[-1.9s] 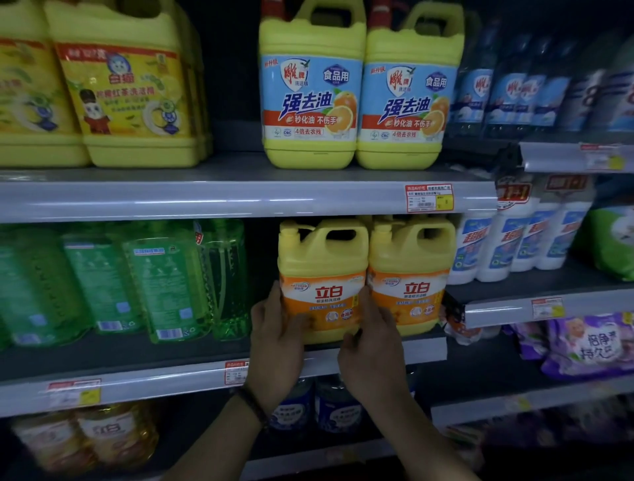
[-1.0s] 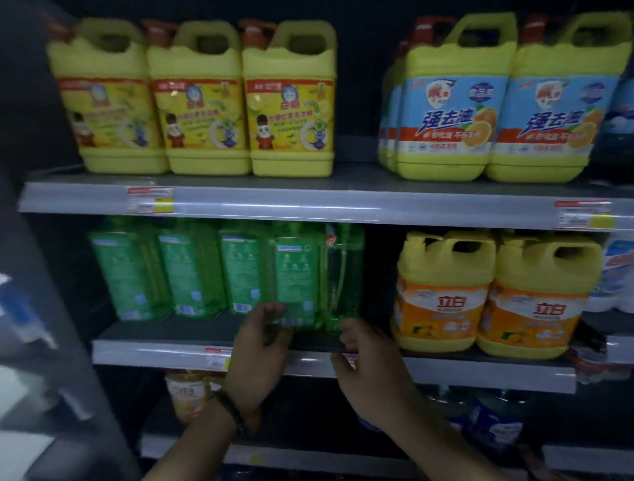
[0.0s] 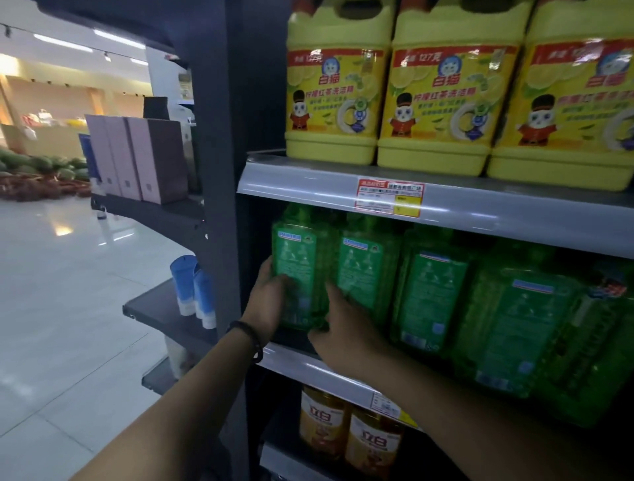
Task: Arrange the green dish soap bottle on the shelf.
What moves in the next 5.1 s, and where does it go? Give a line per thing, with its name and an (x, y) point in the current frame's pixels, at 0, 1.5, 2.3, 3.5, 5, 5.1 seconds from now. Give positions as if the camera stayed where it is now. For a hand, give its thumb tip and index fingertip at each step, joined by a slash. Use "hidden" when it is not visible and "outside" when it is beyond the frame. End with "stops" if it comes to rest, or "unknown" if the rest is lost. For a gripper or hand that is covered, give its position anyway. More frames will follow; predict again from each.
left hand: (289, 288)/(292, 265) (271, 272)/(293, 277) (286, 268)/(313, 273) (345, 324)/(336, 281) (333, 345)/(335, 285) (335, 346)/(334, 285)
right hand: (311, 331)/(329, 276) (309, 330)/(319, 271) (306, 328)/(320, 266) (369, 339)/(376, 296) (351, 379)/(363, 307) (355, 370)/(363, 302)

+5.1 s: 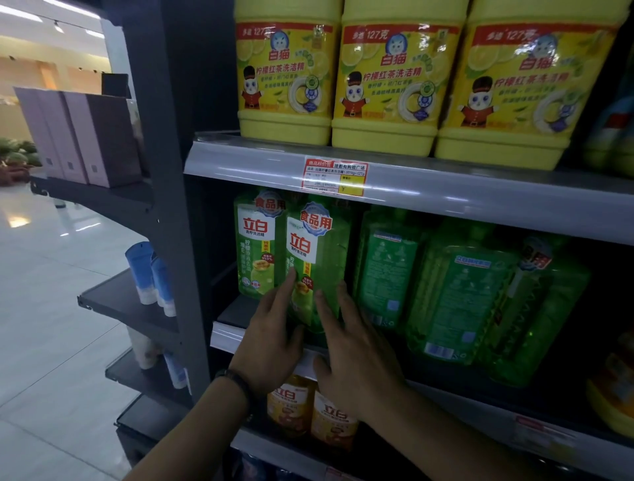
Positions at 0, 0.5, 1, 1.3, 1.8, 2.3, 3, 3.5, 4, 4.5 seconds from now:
left hand: (294, 326)/(291, 268) (297, 324)/(307, 265) (304, 327)/(305, 265) (334, 321)/(335, 273) (366, 263)/(380, 266) (368, 255)/(399, 267) (332, 280)/(356, 286) (354, 301)/(361, 278) (356, 330)/(361, 283) (381, 328)/(373, 286)
right hand: (310, 349)/(319, 282) (332, 342)/(333, 270) (350, 325)/(357, 275) (380, 342)/(402, 291) (380, 349)/(408, 291) (374, 352)/(410, 294) (352, 316)/(393, 308) (370, 356)/(399, 302) (379, 342)/(403, 280) (409, 343)/(409, 298)

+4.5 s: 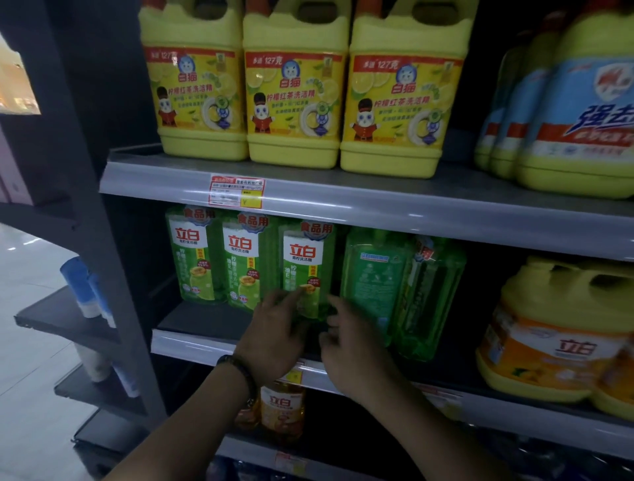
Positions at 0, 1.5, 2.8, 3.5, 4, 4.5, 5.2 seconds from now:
green dish soap bottle: (372, 283) (357, 300) (319, 294) (198, 273) (182, 272) stops
left hand: (306, 321)/(300, 284) (322, 345)/(338, 302) (305, 329)/(296, 289) (201, 321)/(184, 279) (184, 326)/(170, 278) (224, 313)/(226, 299) (352, 335)/(361, 301)
right hand: (325, 333)/(329, 292) (347, 344)/(384, 288) (315, 341)/(337, 302) (203, 340)/(216, 283) (203, 334)/(214, 279) (285, 331)/(277, 301) (398, 333)/(399, 304)

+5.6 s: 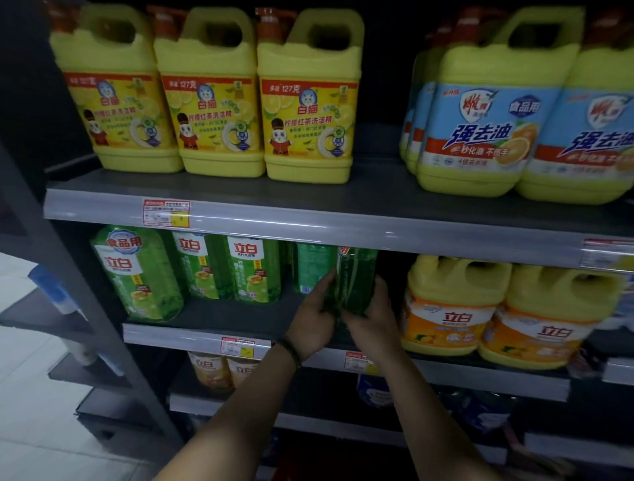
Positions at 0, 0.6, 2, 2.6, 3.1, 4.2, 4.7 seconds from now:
green dish soap bottle: (355, 283) (347, 292) (225, 284) (189, 276) stops
green dish soap bottle: (314, 268) (314, 268) (314, 268) (314, 268) (314, 268) (317, 275) (324, 291)
left hand: (326, 312)/(335, 272) (314, 332)/(326, 294) (211, 331)/(196, 290) (180, 336)/(161, 286) (205, 324)/(180, 293) (310, 340)/(294, 300) (311, 320)/(301, 288)
right hand: (337, 309)/(360, 274) (327, 329)/(353, 292) (237, 322)/(234, 300) (187, 317)/(197, 289) (237, 313)/(240, 294) (309, 282)/(330, 268) (317, 310)/(334, 294)

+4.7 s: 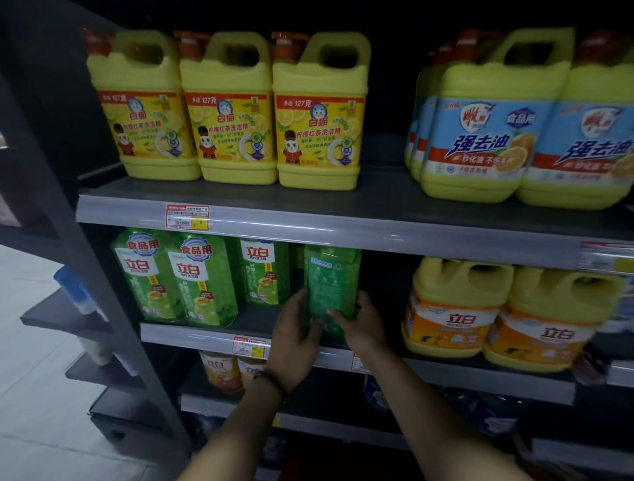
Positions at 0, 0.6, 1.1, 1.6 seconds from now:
green dish soap bottle: (332, 293) (309, 291) (304, 288) (270, 288)
left hand: (320, 320)/(310, 290) (328, 306)/(305, 278) (300, 306)/(291, 280) (261, 324)/(246, 293)
right hand: (325, 312)/(341, 296) (316, 349)/(312, 315) (304, 305)/(316, 282) (274, 308)/(294, 295)

